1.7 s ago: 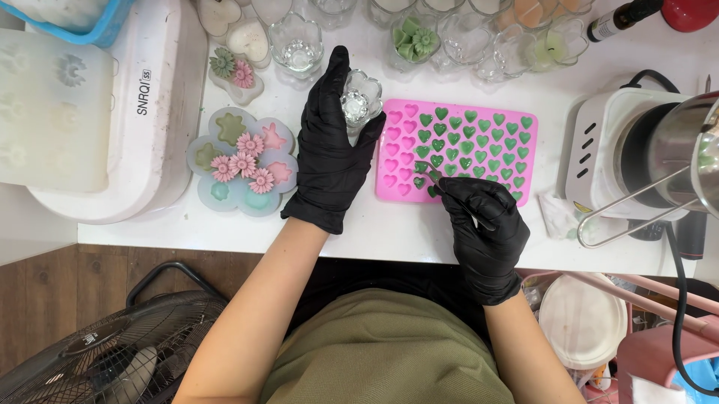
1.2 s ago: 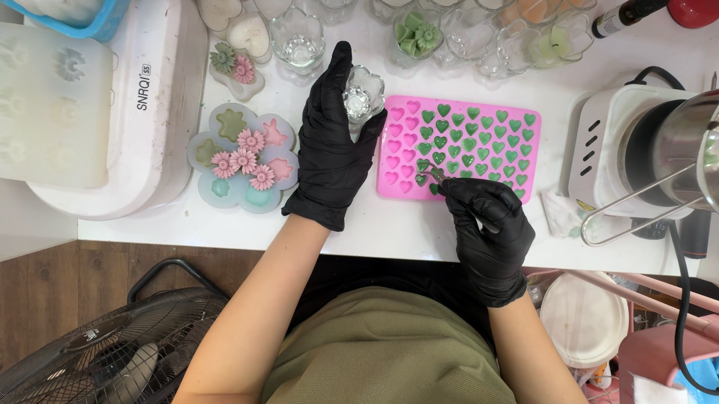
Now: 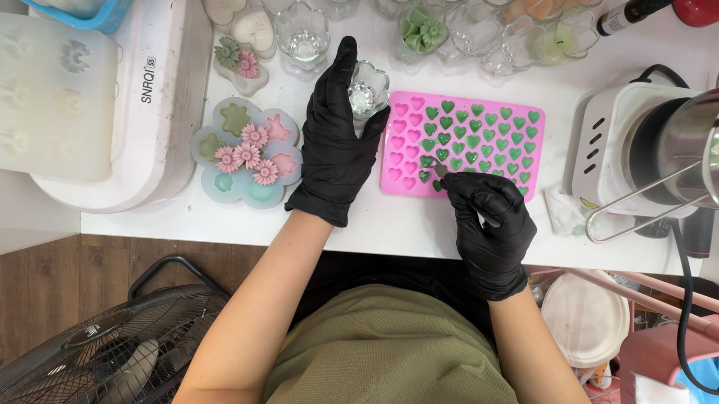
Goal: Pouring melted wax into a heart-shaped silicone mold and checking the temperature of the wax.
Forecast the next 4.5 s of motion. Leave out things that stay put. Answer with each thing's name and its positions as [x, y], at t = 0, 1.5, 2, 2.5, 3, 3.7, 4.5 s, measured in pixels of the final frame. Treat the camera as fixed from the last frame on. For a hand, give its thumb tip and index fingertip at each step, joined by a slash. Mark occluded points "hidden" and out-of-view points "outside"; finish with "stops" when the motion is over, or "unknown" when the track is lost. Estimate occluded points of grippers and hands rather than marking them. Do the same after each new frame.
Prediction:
metal tweezers: [454, 182] [472, 190] [473, 193] [464, 208] [473, 213] [487, 202] [504, 194]
left hand: [386, 113]/[350, 46] [386, 112]/[350, 44] [385, 113]/[350, 45] [390, 163]/[379, 114] [412, 201]/[422, 171] [405, 196]/[416, 165] [408, 190]/[425, 172]
right hand: [451, 188]/[464, 186] [456, 178]/[471, 177] [460, 180]/[468, 173] [458, 200]/[470, 194] [464, 206]/[473, 195] [467, 189]/[480, 186] [484, 187]/[499, 182]

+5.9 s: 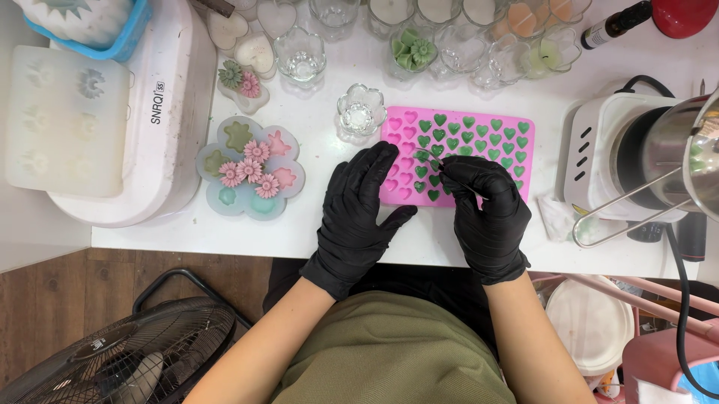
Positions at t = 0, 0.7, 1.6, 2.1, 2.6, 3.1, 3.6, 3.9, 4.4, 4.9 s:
metal tweezers: [453, 172] [452, 172] [469, 200] [470, 199] [467, 177] [468, 172] [473, 173] [478, 172] [479, 175] [491, 178]
right hand: [451, 179]/[455, 167] [453, 179]/[458, 167] [461, 196]/[475, 187] [465, 201]/[474, 193] [465, 179]/[475, 171] [463, 172]/[473, 165] [469, 172]/[481, 166] [474, 174]/[484, 168] [473, 170]/[485, 164] [478, 172]/[492, 164]

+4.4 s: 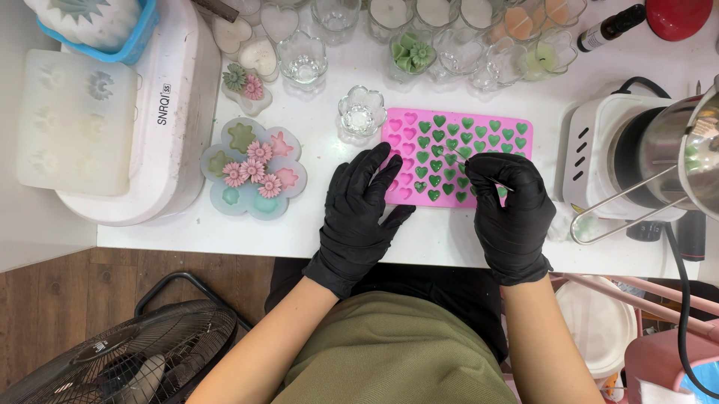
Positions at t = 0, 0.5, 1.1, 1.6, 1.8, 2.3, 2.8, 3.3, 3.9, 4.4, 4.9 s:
metal tweezers: [477, 174] [489, 177] [464, 197] [461, 195] [464, 199] [477, 175] [468, 171] [482, 174] [461, 202] [451, 207] [498, 183]
right hand: [472, 170]/[483, 163] [477, 172]/[490, 163] [460, 200]/[464, 188] [460, 198]/[464, 187] [459, 200]/[465, 189] [466, 170]/[476, 161] [456, 170]/[467, 160] [465, 172]/[477, 159] [456, 200]/[461, 191] [463, 223]/[448, 211] [479, 177]/[488, 171]

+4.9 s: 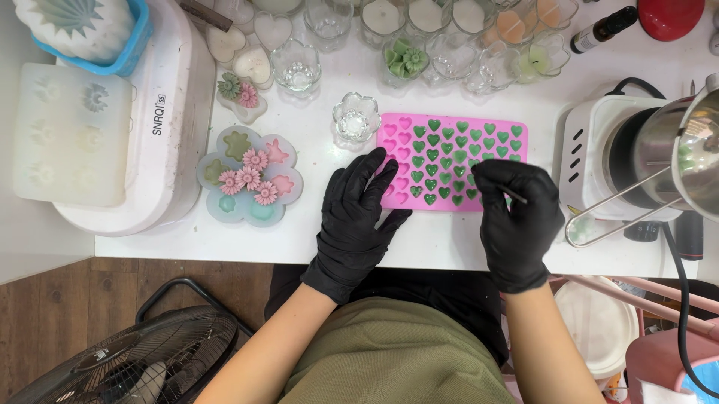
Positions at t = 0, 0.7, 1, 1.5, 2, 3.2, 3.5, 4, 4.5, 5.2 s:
metal tweezers: [494, 185] [484, 160] [484, 160] [482, 147] [479, 151] [464, 205] [464, 204] [466, 213] [450, 211] [451, 217]
right hand: [476, 179]/[484, 173] [474, 157]/[486, 149] [474, 161]/[488, 151] [474, 152]/[488, 140] [472, 155]/[489, 140] [461, 216]/[462, 209] [464, 207]/[469, 203] [456, 207]/[468, 201] [459, 225]/[447, 211] [465, 241]/[448, 225]

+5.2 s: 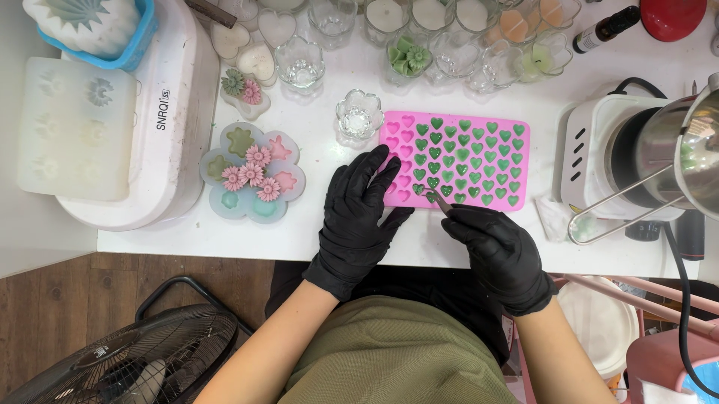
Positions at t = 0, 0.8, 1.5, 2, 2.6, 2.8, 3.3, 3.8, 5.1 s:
metal tweezers: [454, 215] [455, 212] [483, 155] [473, 139] [479, 143] [478, 149] [476, 147] [475, 150] [480, 153]
right hand: [467, 239]/[450, 223] [455, 221]/[453, 210] [472, 155]/[483, 146] [468, 144]/[476, 133] [475, 153]/[485, 135] [476, 157]/[483, 136] [476, 157]/[483, 136] [476, 158]/[483, 137] [481, 167]/[488, 142]

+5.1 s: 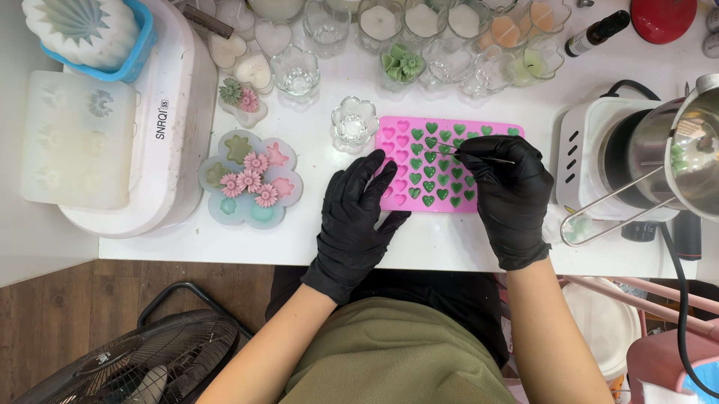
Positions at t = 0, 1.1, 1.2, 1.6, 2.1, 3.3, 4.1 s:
metal tweezers: [475, 156] [478, 210] [475, 211] [469, 198] [506, 192] [565, 207] hidden
gold stirring spoon: hidden hidden hidden hidden hidden [681, 158] outside
left hand: [402, 214]/[393, 161] [402, 213]/[393, 161] [403, 213]/[393, 161] [403, 213]/[393, 161] [402, 212]/[393, 160] [391, 216]/[406, 195] [623, 246]/[617, 150]
right hand: [478, 169]/[483, 145] [465, 207]/[472, 193] [462, 208]/[471, 198] [467, 207]/[470, 203] [495, 188]/[506, 179] [663, 275]/[706, 256] outside

